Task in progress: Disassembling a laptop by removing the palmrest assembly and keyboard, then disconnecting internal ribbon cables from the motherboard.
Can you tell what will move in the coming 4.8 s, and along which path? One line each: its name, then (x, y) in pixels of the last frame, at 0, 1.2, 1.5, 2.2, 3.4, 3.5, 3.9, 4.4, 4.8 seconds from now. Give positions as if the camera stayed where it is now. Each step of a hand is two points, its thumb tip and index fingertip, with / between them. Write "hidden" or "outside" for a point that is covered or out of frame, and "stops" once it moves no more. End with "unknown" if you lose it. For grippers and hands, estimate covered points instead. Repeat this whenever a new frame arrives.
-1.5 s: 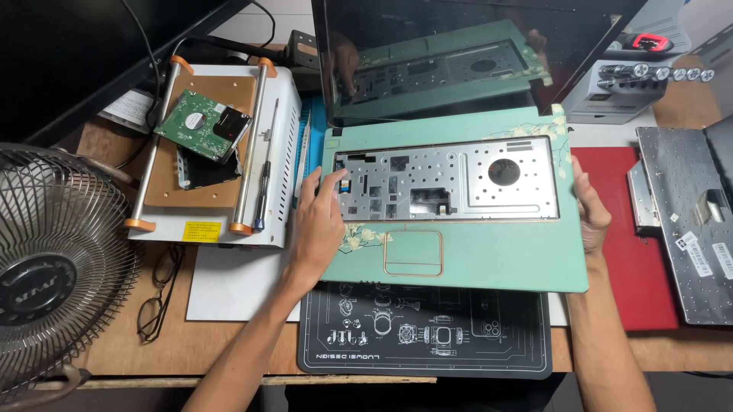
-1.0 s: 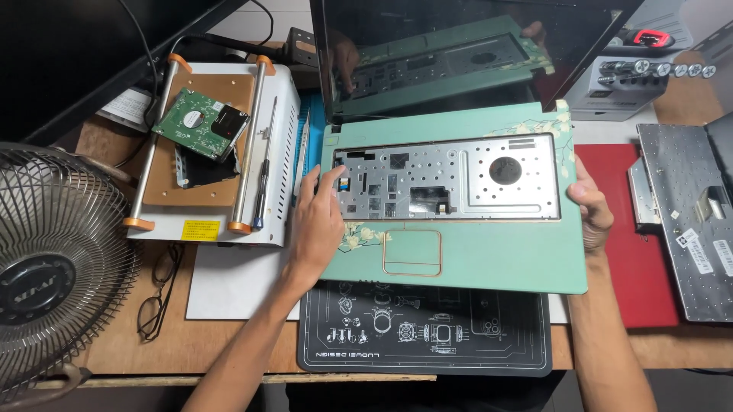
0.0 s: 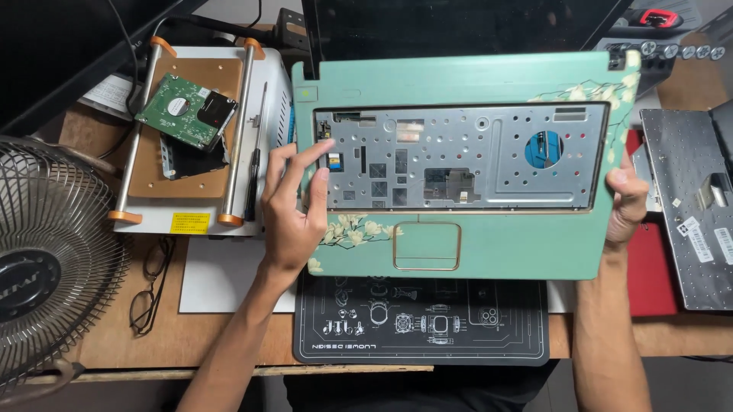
mint green floral laptop palmrest: (458, 169) (431, 259) (425, 260) (545, 271) (650, 264) (641, 254) (557, 217) (447, 204) (438, 203)
left hand: (320, 170)/(328, 145) (310, 278)/(333, 189) (311, 275)/(355, 191) (494, 177)/(509, 177) (475, 154)/(508, 133) (468, 154)/(467, 116) (384, 175)/(387, 181) (334, 169)/(333, 158) (329, 168)/(329, 159)
right hand: (610, 175)/(593, 123) (527, 352)/(534, 372) (484, 375)/(482, 400) (705, 316)/outside outside unknown

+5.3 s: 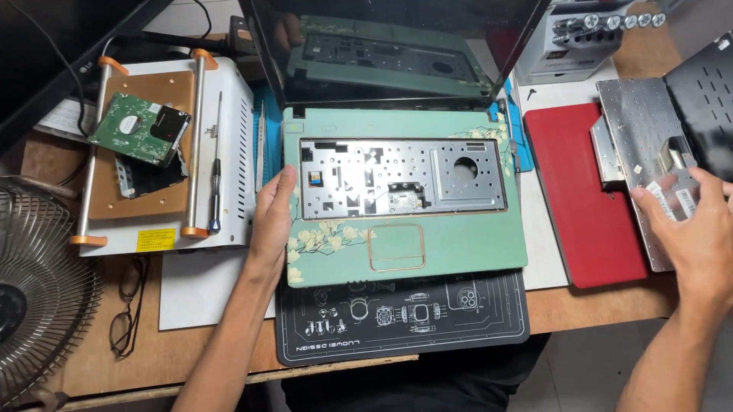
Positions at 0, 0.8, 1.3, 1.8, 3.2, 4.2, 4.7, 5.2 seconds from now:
black laptop keyboard with silver back: (655, 166) (662, 147) (632, 172) (504, 183) (404, 177) (401, 181) (403, 163) (402, 172)
left hand: (291, 168)/(290, 163) (297, 167)/(290, 166) (293, 170)/(311, 164) (291, 170)/(294, 159) (285, 178)/(304, 177) (298, 179)/(306, 166) (288, 176)/(297, 161) (285, 174)/(296, 156)
right hand: (634, 192)/(689, 173) (625, 198)/(712, 158) (666, 265)/(614, 189) (536, 228)/(546, 230) (409, 171)/(412, 136) (481, 144)/(502, 106) (525, 154)/(517, 161) (516, 161)/(517, 158)

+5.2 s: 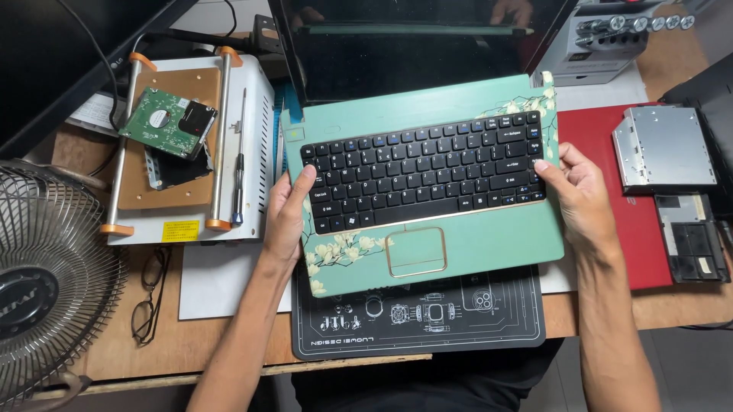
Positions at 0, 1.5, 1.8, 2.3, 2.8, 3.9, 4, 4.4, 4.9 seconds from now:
mint green floral laptop palmrest: (426, 183) (462, 195) (485, 189) (468, 218) (536, 263) (647, 196) (654, 191) (635, 184) (631, 185)
black laptop keyboard with silver back: (424, 171) (472, 178) (494, 170) (481, 199) (564, 243) (673, 186) (678, 181) (655, 178) (645, 179)
silver optical drive: (665, 148) (665, 148) (665, 148) (665, 148) (672, 143) (728, 154) (714, 155) (680, 152) (671, 154)
left hand: (310, 170)/(319, 152) (273, 193)/(338, 163) (384, 272)/(388, 246) (382, 255)/(388, 224) (441, 228)/(444, 208) (569, 151)/(553, 146) (571, 149)/(564, 144) (585, 138)/(527, 132) (572, 132)/(527, 128)
right hand: (538, 162)/(539, 159) (595, 166)/(576, 156) (635, 172)/(611, 158) (687, 179)/(641, 193) (616, 174)/(686, 139) (691, 192)/(721, 145) (668, 193)/(709, 148) (630, 191)/(678, 150) (625, 191)/(670, 152)

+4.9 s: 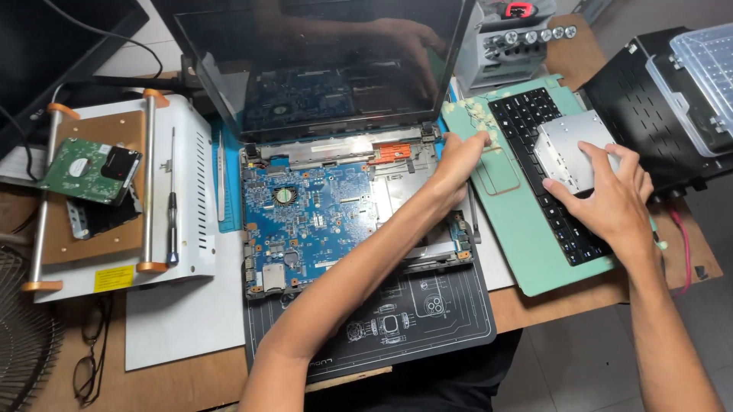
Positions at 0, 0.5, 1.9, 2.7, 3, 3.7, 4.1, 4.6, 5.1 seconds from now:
left hand: (489, 139)/(456, 138) (483, 153)/(459, 123) (472, 159)/(456, 132) (492, 148)/(462, 127) (493, 146)/(462, 134) (312, 183)/(325, 168) (323, 231)/(332, 214) (376, 265)/(388, 257) (371, 263)/(388, 259)
right hand: (547, 188)/(580, 148) (553, 184)/(581, 151) (553, 196)/(585, 158) (557, 190)/(584, 157) (552, 181)/(580, 152) (399, 192)/(390, 176) (364, 198)/(358, 189) stops

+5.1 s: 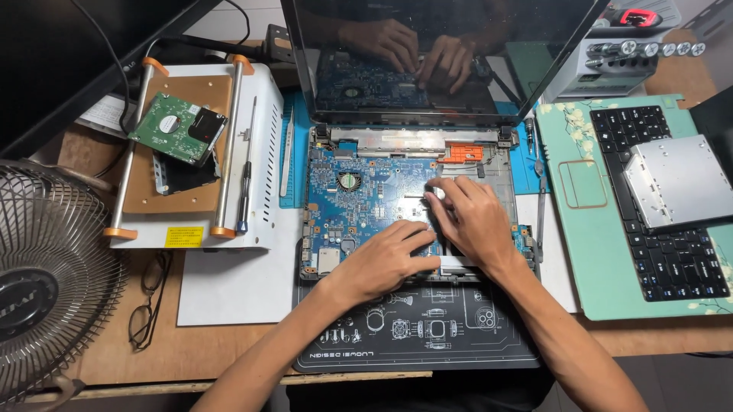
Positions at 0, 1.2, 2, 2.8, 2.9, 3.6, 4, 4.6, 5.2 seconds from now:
white ribbon cable with small circuit board: (465, 262) (465, 262) (465, 262) (479, 260) (479, 260) (502, 262) (493, 261) (491, 260) (488, 253)
left hand: (427, 262)/(444, 261) (398, 259)/(451, 260) (408, 258)/(432, 263) (412, 264)/(429, 259) (421, 260)/(435, 253) (510, 228)/(504, 222) (516, 229)/(502, 226) (522, 237)/(506, 230) (530, 215)/(513, 227)
right hand: (431, 197)/(429, 187) (429, 199)/(426, 186) (458, 270)/(466, 259) (542, 247)/(537, 237) (536, 262)/(533, 249) (527, 255)/(526, 240) (524, 256)/(523, 240) (530, 255)/(530, 236) (531, 229)/(532, 207)

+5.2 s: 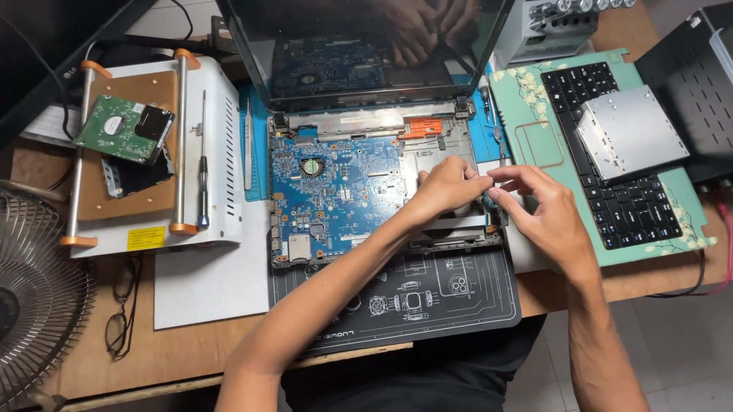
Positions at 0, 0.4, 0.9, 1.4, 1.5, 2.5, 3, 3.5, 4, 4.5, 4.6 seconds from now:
white ribbon cable with small circuit board: (452, 222) (426, 176) (344, 119) (349, 126) (349, 130) (351, 131) (352, 130) (351, 130) (359, 123) (387, 122) (390, 124)
left hand: (492, 182)/(478, 196) (432, 140)/(429, 143) (369, 173)/(360, 156) (363, 177)/(364, 164) (363, 178)/(364, 163) (363, 182)/(369, 172) (365, 181)/(370, 172) (364, 180)/(368, 172) (360, 179)/(367, 170) (366, 183)/(372, 173) (366, 184)/(373, 174)
right hand: (491, 193)/(489, 173) (445, 158)/(445, 143) (377, 152)/(386, 138) (377, 175)/(372, 169) (377, 177)/(371, 170) (378, 180)/(370, 179) (379, 181)/(371, 182) (382, 181)/(373, 184) (374, 181)/(365, 175) (375, 177)/(368, 165) (377, 172)/(369, 166)

